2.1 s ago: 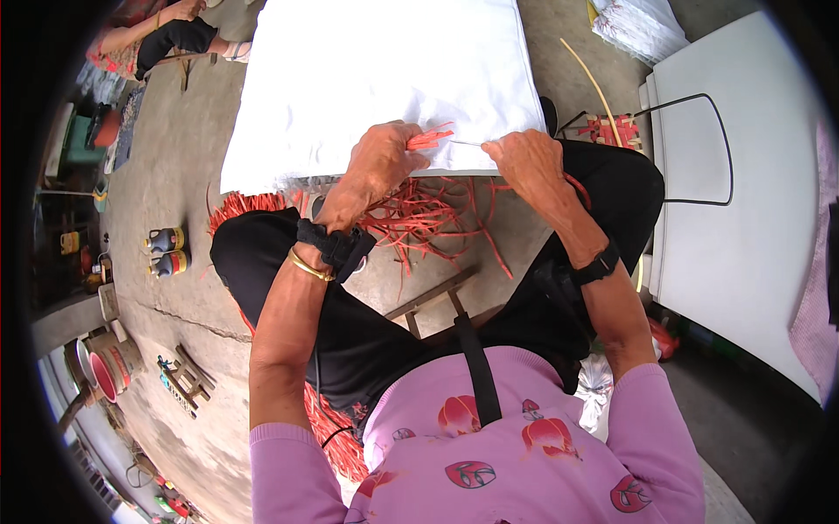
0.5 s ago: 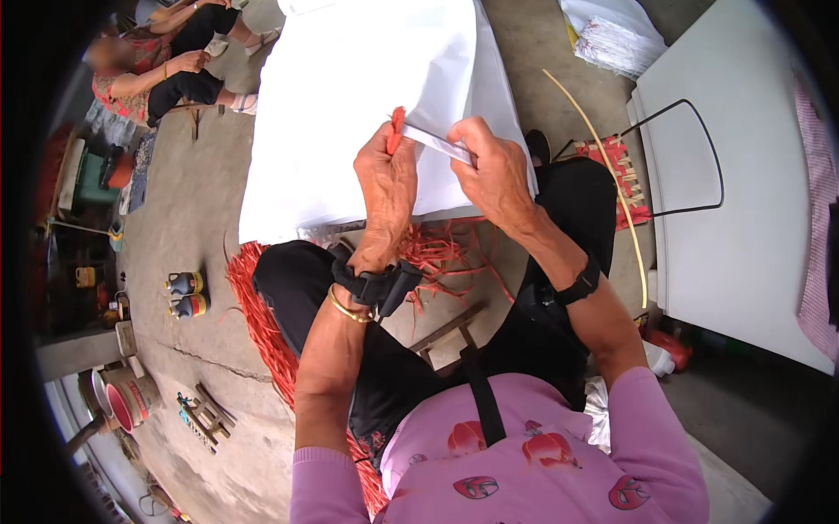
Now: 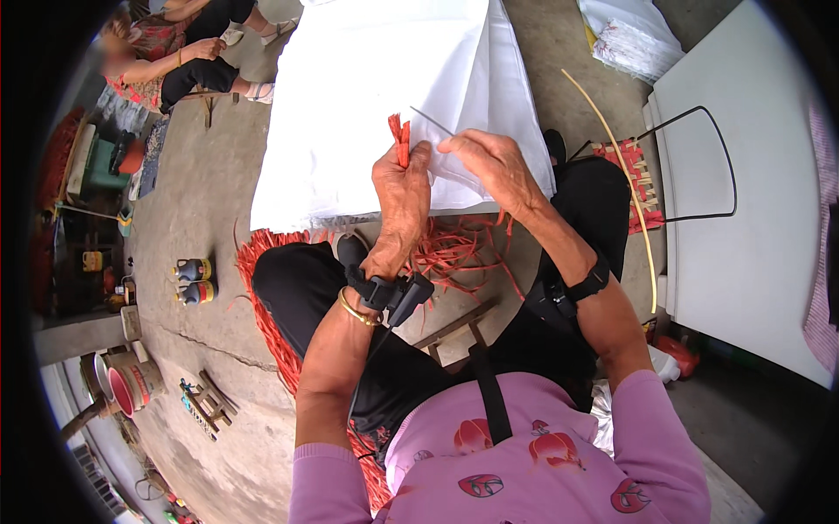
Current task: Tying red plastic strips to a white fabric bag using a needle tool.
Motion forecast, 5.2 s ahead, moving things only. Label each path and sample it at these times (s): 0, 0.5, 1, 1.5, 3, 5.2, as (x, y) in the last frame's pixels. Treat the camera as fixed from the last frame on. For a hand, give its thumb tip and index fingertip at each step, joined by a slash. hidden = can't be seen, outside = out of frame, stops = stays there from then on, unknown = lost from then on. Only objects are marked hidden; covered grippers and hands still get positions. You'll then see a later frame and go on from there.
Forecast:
bundle of red plastic strips: (401, 141) (434, 162) (493, 193) (414, 177) (357, 164) (418, 205)
long metal needle: (435, 123) (462, 146) (451, 142) (454, 161) (409, 160) (366, 106)
white woven bag: (374, 105) (375, 106) (382, 125) (380, 121) (375, 108) (342, 100)
single red plastic strip: (505, 220) (495, 214) (494, 221) (493, 216) (490, 223) (451, 179)
left hand: (432, 146)/(434, 157) (425, 152)/(428, 127) (476, 177)/(486, 145) (405, 180)/(408, 161) (359, 163)/(357, 159) (401, 173)/(392, 152)
right hand: (462, 150)/(455, 155) (476, 141)/(501, 165) (480, 137)/(488, 149) (471, 154)/(506, 164) (438, 153)/(484, 164) (395, 104)/(422, 132)

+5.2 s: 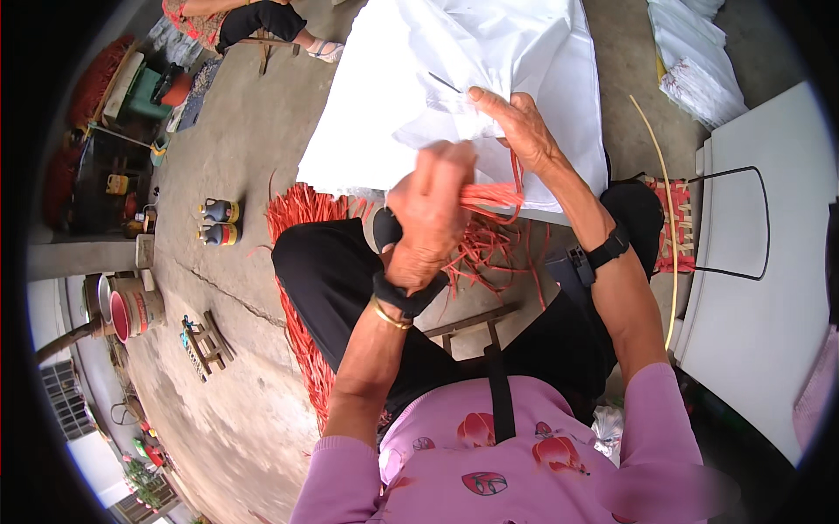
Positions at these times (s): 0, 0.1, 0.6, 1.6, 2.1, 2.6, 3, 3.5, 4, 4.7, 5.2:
bundle of red plastic strips: (482, 195) (411, 147) (494, 154) (426, 143) (423, 140) (462, 146) (434, 144) (399, 136) (386, 142) (470, 128) (427, 134)
long metal needle: (447, 84) (443, 91) (434, 100) (446, 104) (443, 101) (439, 99) (455, 99) (450, 94) hidden hidden (467, 121)
white woven bag: (426, 72) (431, 69) (428, 70) (444, 74) (439, 81) (450, 80) (459, 79) (449, 72) (446, 84) (457, 72) (484, 54)
single red plastic strip: (516, 177) (523, 191) (523, 197) (523, 201) (521, 210) (522, 203) (533, 197) (523, 191) (527, 205) (524, 206) (506, 106)
left hand: (470, 159)/(470, 137) (420, 142)/(394, 112) (463, 140)/(470, 122) (434, 148)/(433, 138) (433, 134)/(432, 127) (467, 133)/(464, 119) (456, 130)/(436, 117) (440, 126)/(436, 126) (423, 132)/(420, 122) (486, 135)/(484, 127) (452, 86)/(455, 79)
right hand: (479, 90)/(496, 124) (474, 98)/(511, 130) (476, 90)/(501, 137) (476, 110)/(522, 137) (460, 118)/(506, 149) (473, 98)/(503, 139) (483, 107)/(489, 122) (477, 112)/(487, 126) (495, 128)/(530, 149) (498, 102)/(513, 108) (545, 80)/(534, 89)

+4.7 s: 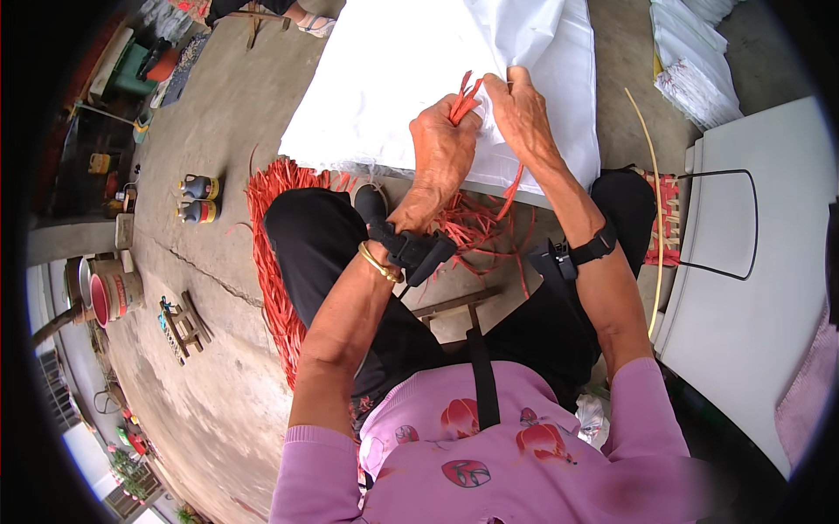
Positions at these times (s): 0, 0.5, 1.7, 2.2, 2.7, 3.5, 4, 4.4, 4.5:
bundle of red plastic strips: (461, 107) (417, 111) (424, 133) (429, 148) (403, 136) (398, 123) (404, 152) (429, 140) (432, 145)
long metal needle: hidden (460, 100) (468, 153) (509, 128) (660, 358) hidden hidden hidden hidden
white woven bag: (452, 50) (482, 33) (449, 25) (473, 35) (458, 12) outside hidden outside outside
thin bamboo stick: (659, 203) (659, 203) (659, 203) (659, 203) (659, 203) (688, 206) outside (675, 191) (664, 211)
single red plastic strip: (513, 190) (501, 87) (443, 109) (479, 140) (512, 194) (494, 166) outside hidden hidden
left hand: (478, 115)/(476, 108) (446, 63)/(450, 57) (416, 53)/(421, 56) (426, 79)/(435, 81) (376, 59)/(383, 59) (369, 41)/(380, 39) (413, 71)/(417, 72) (425, 44)/(450, 53) (419, 43)/(455, 55)
right hand: (492, 83)/(506, 90) (543, 64)/(531, 72) (491, 176)/(485, 192) (539, 150)/(533, 182) (654, 353)/(653, 357) (732, 383)/(725, 389) (659, 39)/(662, 52) (663, 297)/(663, 305) (664, 319)/(663, 326)

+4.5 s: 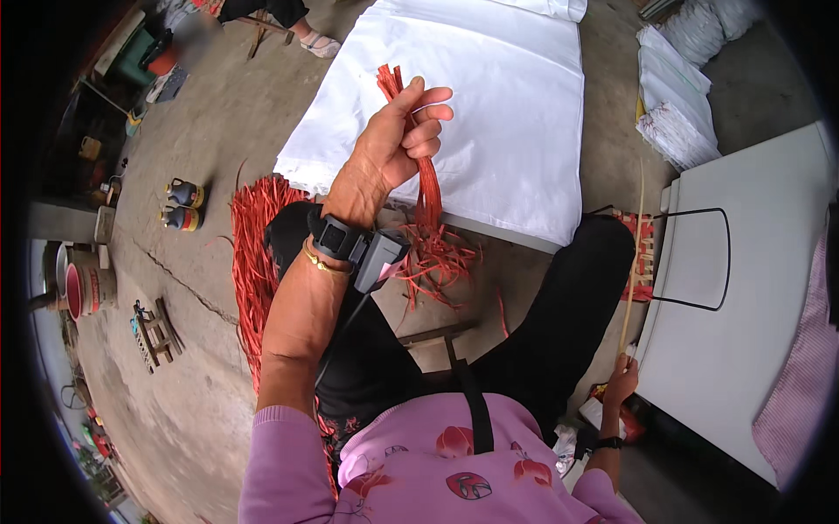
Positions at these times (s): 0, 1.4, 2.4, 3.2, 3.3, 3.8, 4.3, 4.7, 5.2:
bundle of red plastic strips: (426, 183) (447, 186) (435, 134) (435, 170) (443, 165) (440, 187) (462, 159) (469, 161) (450, 135)
long metal needle: hidden (503, 123) (482, 125) (512, 134) (527, 128) (550, 105) (483, 122) (478, 131) (515, 197)
thin bamboo stick: (637, 249) (626, 208) stops
single red plastic strip: hidden hidden (469, 127) (450, 116) (466, 126) (512, 204) (477, 236) (482, 233) (493, 255)
left hand: (424, 81)/(456, 97) (487, 165)/(488, 161) (468, 132)/(471, 140) (454, 125)/(465, 131) (468, 134)/(478, 144) (463, 123)/(475, 135) (490, 163)/(497, 174) (491, 173)/(502, 180) (481, 161)/(478, 155)
right hand: (636, 351)/(635, 357) (489, 145)/(491, 148) (504, 136)/(515, 162) (501, 139)/(499, 134) (519, 126)/(498, 128) (538, 124)/(515, 151) (487, 153)/(483, 135) (489, 159)/(489, 156) (543, 198)/(561, 210)

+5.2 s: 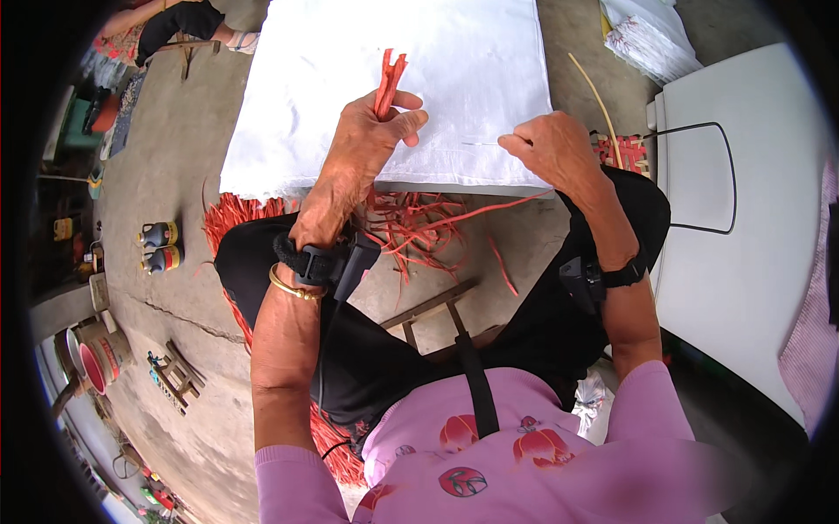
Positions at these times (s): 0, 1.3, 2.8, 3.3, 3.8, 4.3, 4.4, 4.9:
bundle of red plastic strips: (387, 94) (489, 143) (383, 93) (445, 123) (473, 159) (490, 157) (470, 140) (420, 133)
long metal needle: (482, 143) (507, 137) (469, 64) (474, 111) (475, 89) (405, 96) (415, 81) (400, 81)
white woven bag: (400, 85) (415, 81) (391, 52) (378, 60) (387, 60) (361, 65) stops
single red plastic strip: (472, 212) (504, 207) (516, 225) (496, 227) (502, 203) (470, 210) (464, 204) (454, 198)
left hand: (428, 114)/(425, 107) (487, 152)/(482, 145) (426, 95)/(418, 104) (432, 114)/(435, 96) (443, 149)/(456, 129) (447, 136)/(454, 126) (438, 127)/(441, 110) (383, 130)/(384, 118)
right hand: (515, 138)/(539, 147) (531, 136)/(544, 144) (496, 99)/(494, 96) (498, 99)/(506, 129) (516, 93)/(524, 127) (463, 90)/(477, 134) (463, 80)/(472, 129) (424, 101)/(447, 132)

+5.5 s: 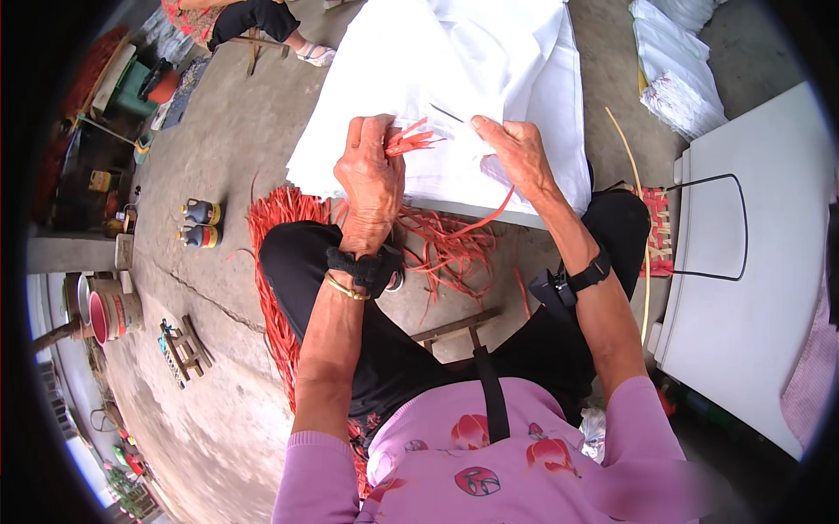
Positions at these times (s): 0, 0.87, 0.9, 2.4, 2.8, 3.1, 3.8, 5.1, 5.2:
bundle of red plastic strips: (406, 141) (427, 141) (428, 143) (404, 148) (469, 173) (375, 151) (379, 140) (422, 149) (436, 141)
long metal needle: (450, 114) hidden hidden (432, 124) (413, 125) (432, 93) hidden hidden hidden
single red plastic strip: (490, 216) (476, 210) (476, 212) (481, 200) (476, 206) (484, 198) (495, 208) (497, 221) (484, 209)
left hand: (394, 138)/(394, 119) (408, 133)/(413, 113) (408, 135)/(414, 114) (390, 146)/(387, 123) (447, 159)/(456, 139) (385, 131)/(376, 119) (381, 135)/(379, 124) (431, 140)/(430, 130) (454, 137)/(454, 127)
right hand: (479, 124)/(487, 152) (456, 113)/(477, 150) (460, 113)/(479, 151) (464, 123)/(496, 148) (451, 107)/(470, 153) (473, 94)/(471, 127) (455, 127)/(499, 148) (457, 137)/(477, 142) (456, 131)/(462, 124)

